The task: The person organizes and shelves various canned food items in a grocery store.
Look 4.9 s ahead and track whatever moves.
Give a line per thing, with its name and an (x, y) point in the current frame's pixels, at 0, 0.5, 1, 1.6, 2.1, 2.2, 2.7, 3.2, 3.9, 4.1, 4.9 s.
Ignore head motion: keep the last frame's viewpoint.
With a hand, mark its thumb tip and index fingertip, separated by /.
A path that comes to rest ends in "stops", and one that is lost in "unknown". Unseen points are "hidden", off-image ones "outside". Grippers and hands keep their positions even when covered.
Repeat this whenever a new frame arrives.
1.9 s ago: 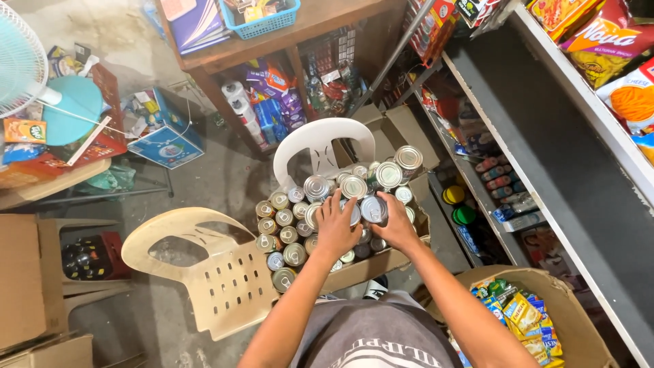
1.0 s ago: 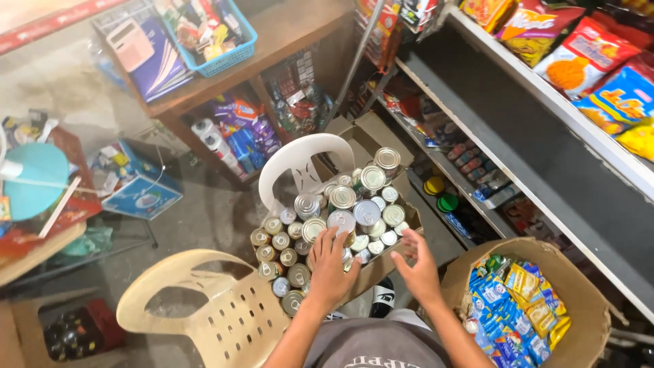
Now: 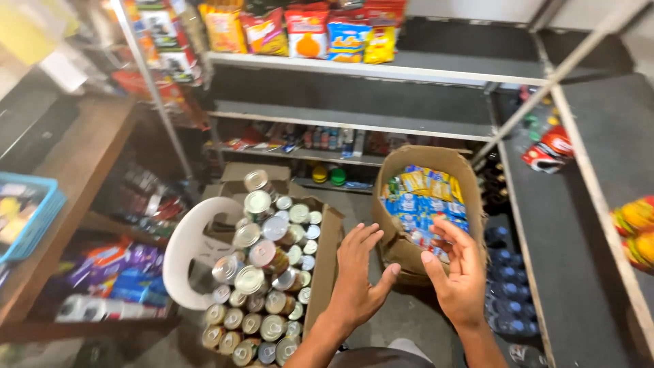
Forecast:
orange Uni-Pak squid can: hidden hidden hidden hidden hidden hidden hidden hidden hidden outside (459, 351)
orange Uni-Pak squid can: hidden hidden outside outside outside outside hidden outside outside outside (388, 314)
left hand: (395, 269)/(379, 233) (573, 366)/(576, 314) outside unknown
right hand: (426, 255)/(442, 224) outside outside unknown

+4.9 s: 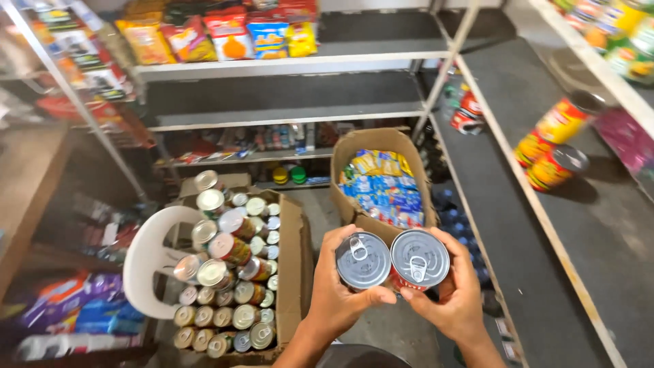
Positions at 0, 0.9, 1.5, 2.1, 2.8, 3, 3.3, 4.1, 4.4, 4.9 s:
orange Uni-Pak squid can: (419, 261) (297, 258) (249, 292) (222, 300) (226, 292) (227, 291) (226, 298) (226, 298) hidden hidden
orange Uni-Pak squid can: (363, 261) (275, 290) (206, 299) (201, 282) (200, 279) (201, 279) (193, 286) (193, 286) hidden hidden
left hand: (392, 302)/(353, 229) (297, 288)/(253, 275) (226, 294)/(187, 295) (221, 281)/(189, 274) (221, 280)/(187, 277) (225, 280)/(186, 282) (215, 286)/(175, 295) (398, 213)/(391, 195) (519, 247)/(515, 227) outside
right hand: (405, 292)/(433, 231) (309, 283)/(293, 238) (266, 302)/(251, 272) (237, 314)/(226, 280) (236, 310)/(236, 279) (235, 312)/(236, 277) (242, 314)/(239, 275) (409, 236)/(418, 215) (519, 261)/(538, 243) outside

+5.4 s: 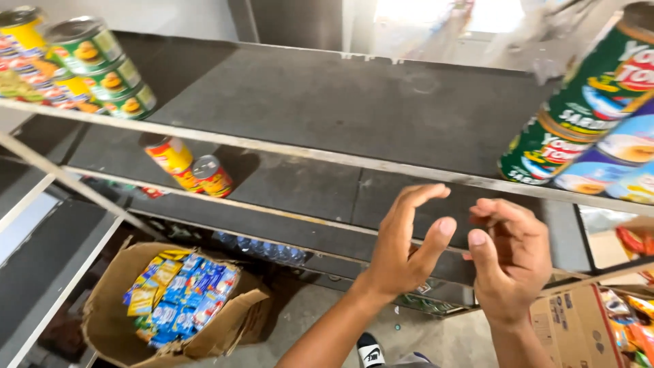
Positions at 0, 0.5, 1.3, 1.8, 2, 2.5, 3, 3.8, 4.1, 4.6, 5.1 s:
green Young's Town sardine can: (608, 77) outside outside outside outside (541, 213) (254, 354) outside outside outside outside
green Young's Town sardine can: (540, 153) (573, 150) (575, 139) (577, 181) (543, 205) (412, 257) outside outside outside outside outside
left hand: (450, 224)/(439, 188) (615, 155)/(544, 103) (625, 138)/(573, 94) (631, 208)/(572, 123) (590, 235)/(535, 151) (449, 293)/(379, 220) outside/(169, 355) outside outside outside outside
right hand: (476, 234)/(501, 210) (569, 226)/(611, 208) (640, 172)/outside outside (626, 223)/outside (512, 248)/(568, 192) (301, 347)/(302, 271) outside outside outside outside

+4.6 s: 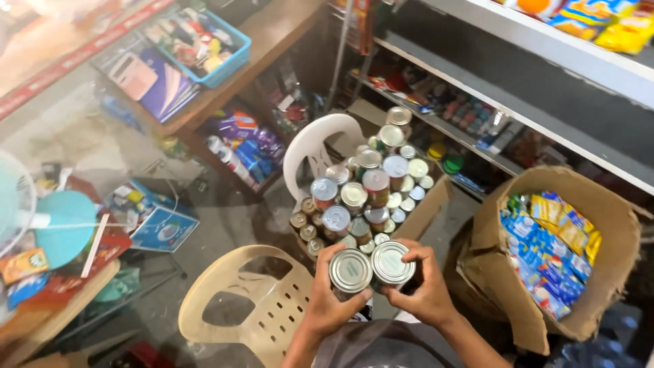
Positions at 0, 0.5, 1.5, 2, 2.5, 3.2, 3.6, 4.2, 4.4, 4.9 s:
green Young's Town sardine can: (392, 264) (344, 256) (361, 225) (354, 221) (356, 222) (356, 228) (354, 222) (354, 215) stops
green Young's Town sardine can: (349, 272) (302, 238) (298, 213) stops
left hand: (367, 293)/(343, 245) (316, 252)/(296, 226) (311, 228)/(293, 199) (307, 228)/(289, 201) (340, 236)/(334, 213) (339, 233)/(332, 207) (337, 235)/(327, 209) (361, 234)/(359, 212) (434, 248)/(439, 223) outside
right hand: (385, 291)/(405, 257) (345, 276)/(353, 255) (358, 241)/(368, 231) (352, 238)/(360, 224) (354, 239)/(362, 224) (357, 246)/(362, 231) (352, 241)/(359, 224) (381, 244)/(393, 225) (442, 254)/(463, 238) outside

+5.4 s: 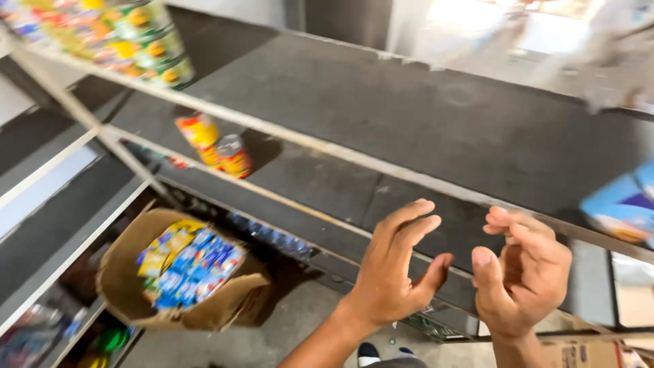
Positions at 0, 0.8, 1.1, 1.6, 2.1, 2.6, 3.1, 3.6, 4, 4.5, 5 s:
blue and purple condensed milk can: hidden outside outside outside outside (490, 278) outside outside outside outside outside
blue and purple condensed milk can: (621, 210) outside outside outside (549, 258) (405, 284) outside outside outside outside outside
left hand: (447, 259)/(433, 219) outside outside outside (635, 289)/(596, 198) (440, 307)/(373, 248) outside outside outside outside outside
right hand: (479, 250)/(519, 233) outside outside outside outside (456, 285)/(483, 234) outside/(266, 329) outside outside outside outside

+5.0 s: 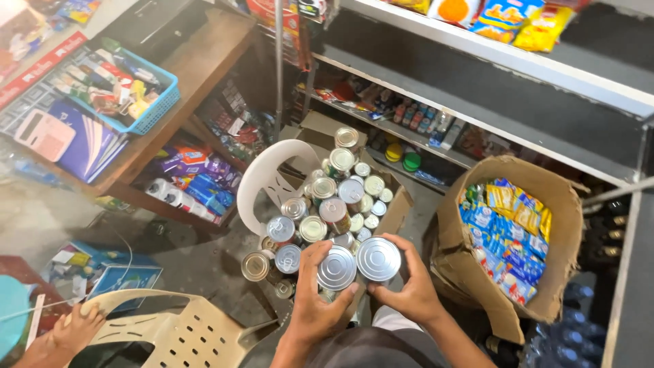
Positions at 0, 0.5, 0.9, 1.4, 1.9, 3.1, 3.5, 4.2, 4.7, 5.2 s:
blue and purple condensed milk can: (378, 260) (358, 235) (352, 224) (373, 192) (375, 201) (369, 177) (369, 177) (369, 177) (369, 177) hidden
blue and purple condensed milk can: (335, 268) (320, 260) (323, 254) (326, 249) (318, 249) (316, 224) (316, 224) (316, 224) (316, 224) hidden
left hand: (355, 288)/(330, 246) (336, 272)/(308, 241) (335, 264)/(309, 236) (336, 259)/(308, 230) (336, 260)/(309, 232) (346, 256)/(337, 233) (386, 259)/(382, 230) outside outside unknown
right hand: (371, 288)/(384, 237) (352, 257)/(361, 216) (349, 241)/(356, 206) (366, 205)/(383, 175) (373, 214)/(380, 185) (384, 225)/(396, 201) (418, 239)/(440, 214) outside outside unknown

